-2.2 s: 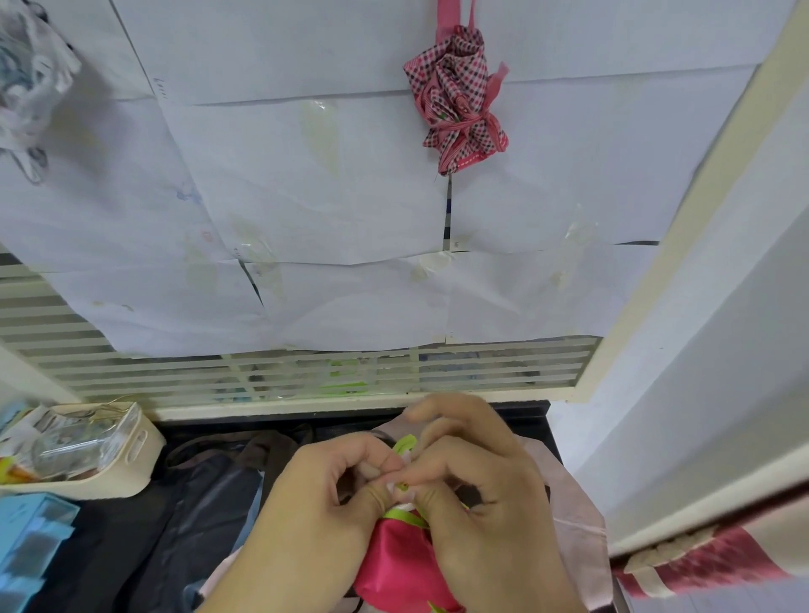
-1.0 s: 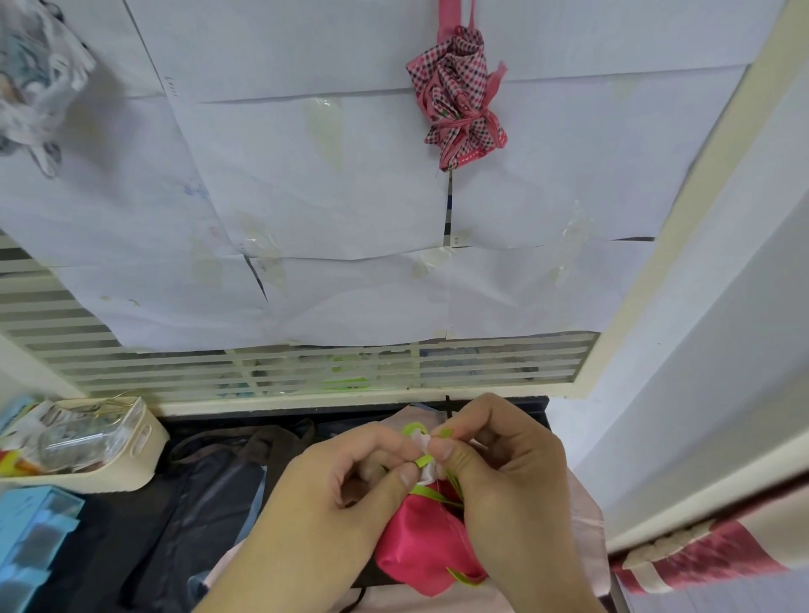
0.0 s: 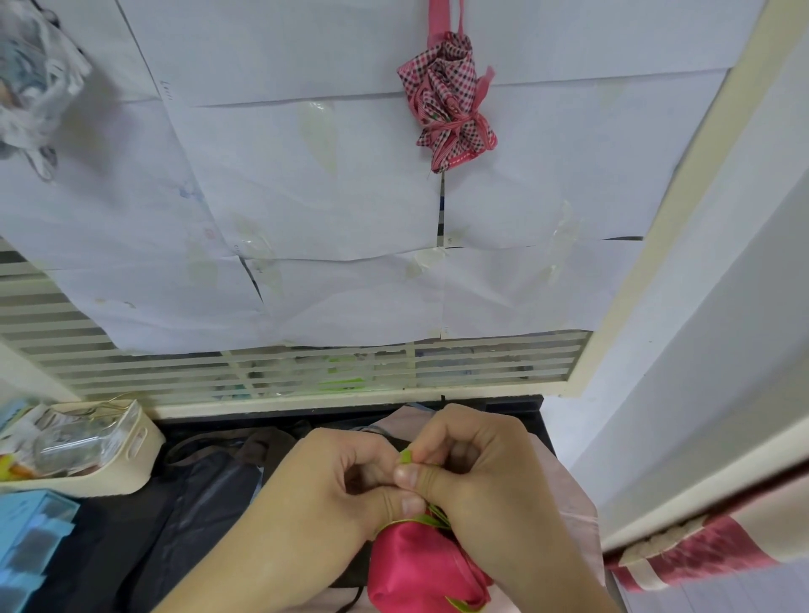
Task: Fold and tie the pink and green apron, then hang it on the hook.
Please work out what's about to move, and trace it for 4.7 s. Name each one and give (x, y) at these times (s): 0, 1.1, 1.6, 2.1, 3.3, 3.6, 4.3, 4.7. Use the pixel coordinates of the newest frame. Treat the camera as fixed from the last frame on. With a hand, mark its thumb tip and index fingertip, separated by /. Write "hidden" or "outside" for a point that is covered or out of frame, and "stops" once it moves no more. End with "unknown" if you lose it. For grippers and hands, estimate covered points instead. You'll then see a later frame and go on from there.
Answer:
pink and green apron: (422, 554) (429, 528) (406, 488) (396, 479) (396, 475) (389, 580) (370, 542) (345, 509)
left hand: (424, 500)/(410, 504) (412, 458)/(415, 470) (394, 435)/(406, 451) (393, 437)/(413, 438) (372, 410)/(378, 410) (364, 476)/(374, 482) (377, 534)/(353, 525) (337, 508)/(323, 471)
right hand: (393, 479)/(407, 477) (424, 463)/(411, 459) (402, 471)/(409, 455) (410, 455)/(403, 439) (447, 412)/(458, 439) (421, 514)/(428, 494) (372, 560)/(383, 545) (403, 513)/(388, 505)

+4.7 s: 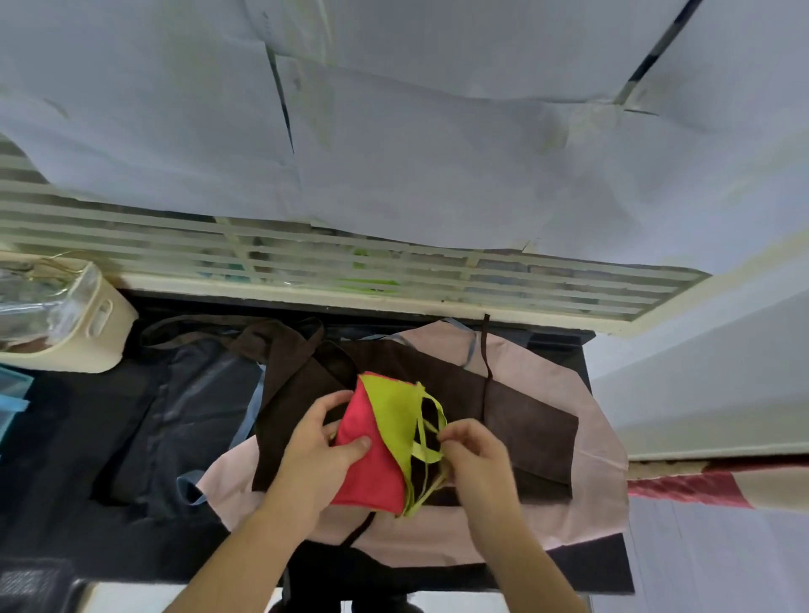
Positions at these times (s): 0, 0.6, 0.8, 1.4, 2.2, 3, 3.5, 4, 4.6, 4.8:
pink and green apron: (382, 442) (329, 390) (323, 381) (325, 385) (345, 381) (378, 428) (382, 494) (343, 397) (375, 381) (368, 373)
left hand: (372, 441)/(355, 395) (308, 398)/(304, 362) (303, 389)/(314, 364) (339, 381)/(347, 362) (360, 399)/(370, 368) (378, 421)/(391, 399) (405, 488)/(426, 444) (366, 386)/(378, 380) (395, 384)/(376, 360) (396, 402)/(367, 349)
right hand: (449, 454)/(435, 446) (455, 445)/(450, 436) (446, 415)/(423, 405) (401, 410)/(377, 441) (398, 419)/(382, 415) (400, 439)/(381, 401) (406, 435)/(374, 419) (437, 450)/(416, 475) (404, 431)/(378, 456) (430, 438)/(408, 466)

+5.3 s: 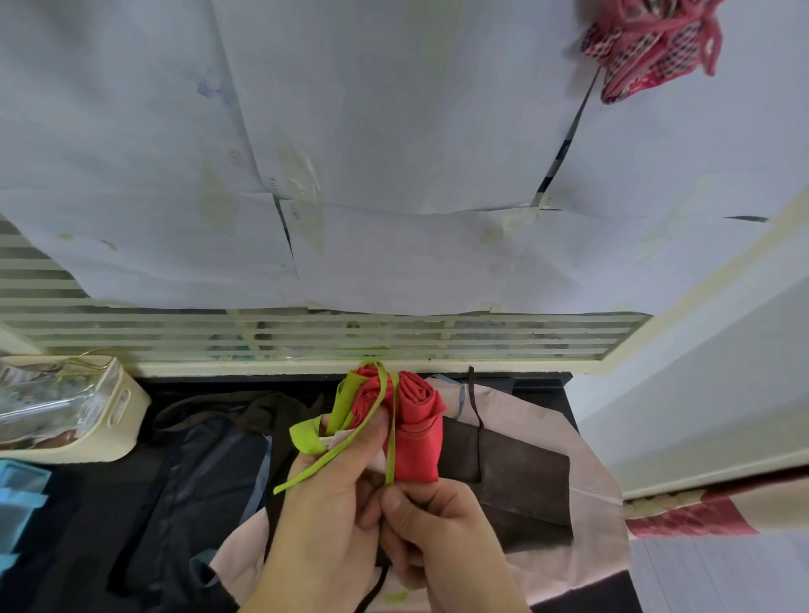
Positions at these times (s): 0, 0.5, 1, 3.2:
pink and green apron: (389, 420) (411, 498) (390, 478) (387, 470)
left hand: (381, 421)/(385, 413) (410, 500)/(418, 479) (390, 483)/(376, 475) (412, 512)/(401, 464)
right hand: (376, 498)/(360, 534) (454, 438)/(469, 473) (444, 445)/(431, 467) (388, 529)/(381, 541)

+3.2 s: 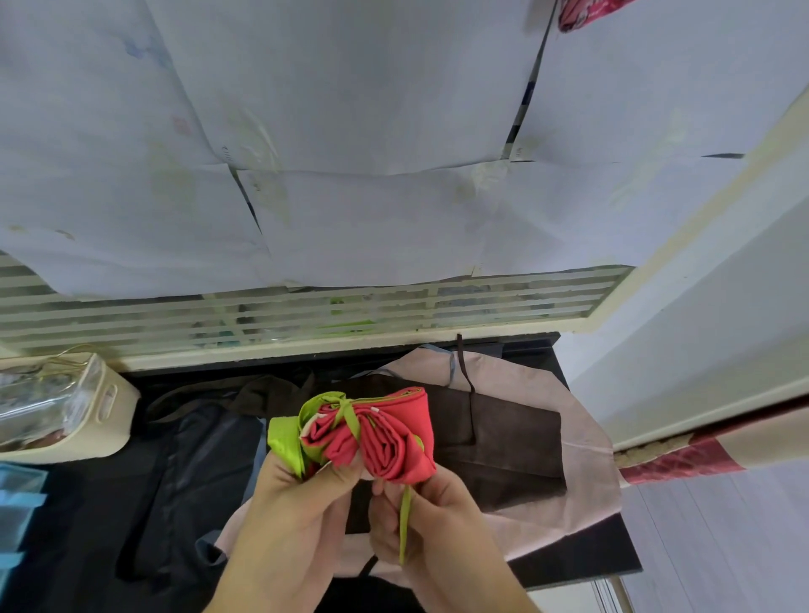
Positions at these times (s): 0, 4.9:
pink and green apron: (367, 434) (411, 474)
left hand: (387, 468)/(380, 425) (308, 517)/(306, 542)
right hand: (375, 490)/(368, 502) (404, 449)/(388, 463)

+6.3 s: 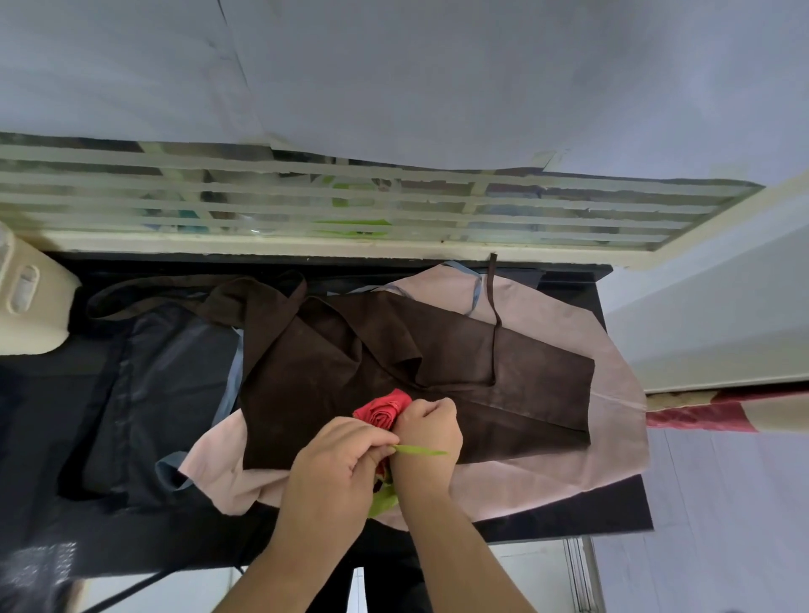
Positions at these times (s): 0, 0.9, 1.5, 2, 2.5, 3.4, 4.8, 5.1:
left hand: (382, 448)/(395, 444) (376, 417)/(384, 416) (380, 424)/(381, 428) (381, 410)/(383, 416) (379, 406)/(373, 419) (375, 412)/(380, 415) (368, 420)/(371, 422) (364, 413)/(373, 416)
right hand: (434, 402)/(419, 420) (385, 426)/(379, 431) (384, 424)/(384, 424) (382, 418)/(385, 423) (392, 420)/(390, 414) (385, 416)/(379, 408) (397, 418)/(397, 421) (403, 406)/(397, 413)

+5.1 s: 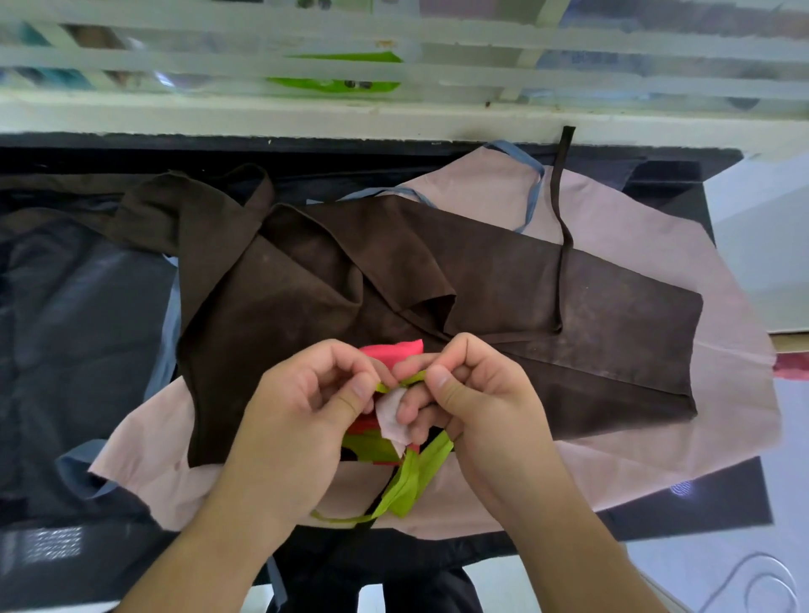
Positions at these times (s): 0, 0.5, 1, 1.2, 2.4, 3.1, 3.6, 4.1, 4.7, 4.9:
pink and green apron: (392, 402) (393, 405) (399, 394) (402, 403) (398, 420) (413, 411) (402, 407) stops
left hand: (368, 383)/(383, 389) (357, 365)/(363, 383) (352, 364)/(364, 383) (335, 359)/(347, 367) (409, 365)/(391, 338) (411, 376)/(413, 374) (392, 387)/(405, 370) (395, 390)/(410, 371) (386, 384)/(399, 362) (387, 378)/(410, 369)
right hand: (431, 371)/(423, 385) (448, 379)/(453, 389) (449, 367)/(459, 382) (460, 354)/(471, 367) (402, 373)/(404, 346) (422, 353)/(424, 369) (417, 380)/(412, 373) (410, 381)/(417, 374) (407, 385)/(393, 384) (414, 385)/(401, 384)

